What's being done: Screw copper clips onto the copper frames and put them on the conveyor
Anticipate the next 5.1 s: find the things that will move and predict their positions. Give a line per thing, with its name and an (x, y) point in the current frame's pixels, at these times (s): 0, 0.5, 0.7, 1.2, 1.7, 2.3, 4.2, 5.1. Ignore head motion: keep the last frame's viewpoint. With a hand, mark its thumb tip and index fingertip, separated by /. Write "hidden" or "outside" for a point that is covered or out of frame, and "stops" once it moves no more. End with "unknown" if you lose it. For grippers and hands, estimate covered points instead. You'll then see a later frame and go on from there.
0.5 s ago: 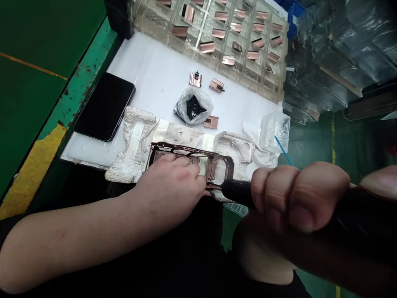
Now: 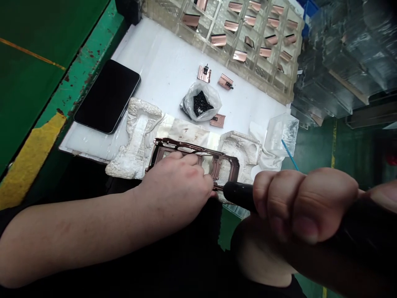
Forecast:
copper car-body frame: (196, 164) (197, 164) (198, 165) (196, 165) (197, 164) (191, 163) (206, 167) (196, 162)
left hand: (214, 193)/(199, 192) (210, 193)/(200, 196) (209, 194)/(199, 197) (210, 193)/(199, 195) (212, 193)/(199, 193) (209, 113)/(196, 116) (230, 176)/(233, 160) (207, 156)/(207, 155)

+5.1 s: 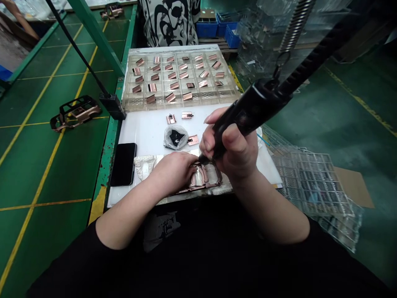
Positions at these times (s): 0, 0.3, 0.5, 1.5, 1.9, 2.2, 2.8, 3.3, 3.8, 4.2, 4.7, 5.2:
black electric screwdriver: (243, 116) (232, 119) (225, 121) (225, 119) (220, 117) outside stops
copper car-body frame: (196, 176) (196, 176) (196, 176) (195, 175) (192, 174) (187, 171) (209, 177) (197, 175) (192, 176) (195, 190) (202, 203) (192, 199)

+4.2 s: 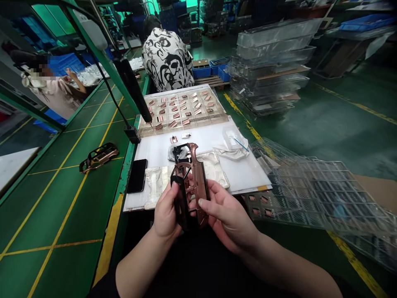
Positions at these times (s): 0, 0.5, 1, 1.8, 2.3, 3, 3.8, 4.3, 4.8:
copper car-body frame: (189, 186) (195, 196) (189, 195) (198, 203) (195, 205) (194, 206) (194, 201) (94, 203) (30, 261)
left hand: (177, 181)/(190, 177) (181, 188)/(193, 183) (174, 190)/(184, 183) (184, 196)/(196, 188) (183, 194)/(194, 191) (188, 197)/(193, 200) (180, 193)/(191, 203) (76, 206)/(88, 204) (39, 249)/(21, 253)
right hand: (202, 202)/(199, 183) (214, 209)/(192, 210) (201, 199)/(196, 190) (207, 207)/(195, 206) (207, 193)/(191, 197) (203, 194)/(195, 209) (205, 214)/(194, 225) (185, 218)/(184, 218) (174, 224)/(174, 229)

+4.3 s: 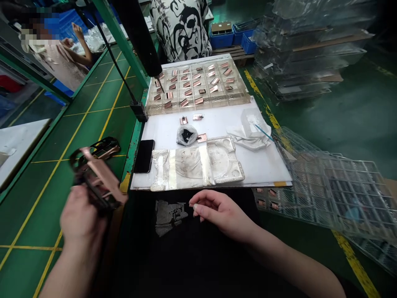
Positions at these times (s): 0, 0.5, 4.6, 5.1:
copper car-body frame: (99, 180) (50, 225) outside outside
copper car-body frame: (99, 150) (99, 150) (208, 182) (205, 183)
left hand: (81, 182)/(95, 181) (55, 215)/(40, 216) (247, 240)/(247, 192) (249, 241)/(248, 185)
right hand: (192, 207)/(190, 205) (180, 212)/(179, 214) unknown

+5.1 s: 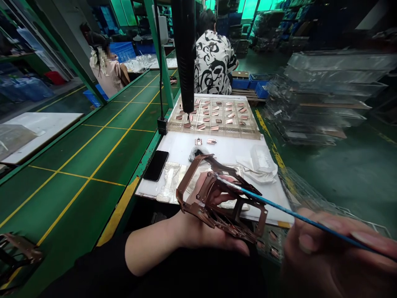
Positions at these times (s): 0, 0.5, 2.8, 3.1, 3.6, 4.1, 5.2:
copper car-body frame: (221, 201) (201, 175) (204, 183) (220, 180) (209, 183) (204, 184) (200, 186)
thin blue brush: hidden (307, 177) (271, 169) stops
small copper clip: hidden hidden hidden (347, 237) (227, 190) (189, 165) (207, 174)
left hand: (259, 265)/(259, 213) (208, 189)/(205, 166) (206, 176)/(203, 169) (212, 183)/(216, 176) (226, 192)/(231, 186) (190, 156)/(190, 166) (208, 171)/(211, 174)

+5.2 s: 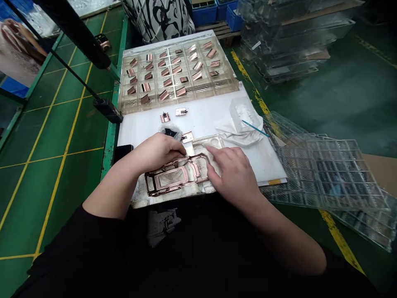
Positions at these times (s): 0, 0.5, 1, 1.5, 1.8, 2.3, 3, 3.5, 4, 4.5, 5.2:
copper car-body frame: (177, 175) (179, 175) (176, 177) (175, 177) (176, 177) (177, 177) (176, 179) (184, 177) (189, 176) (175, 180) (175, 180)
small copper clip: hidden hidden hidden hidden hidden hidden hidden hidden (175, 90) (177, 149) (198, 212)
right hand: (210, 163)/(205, 151) (210, 164)/(203, 157) (204, 177)/(195, 163) (206, 173)/(196, 162) (206, 172)/(197, 161) (205, 176)/(196, 164) (204, 176)/(195, 166) (190, 117)/(193, 122) (170, 97)/(172, 91) (171, 153)/(173, 144) (194, 243)/(187, 213)

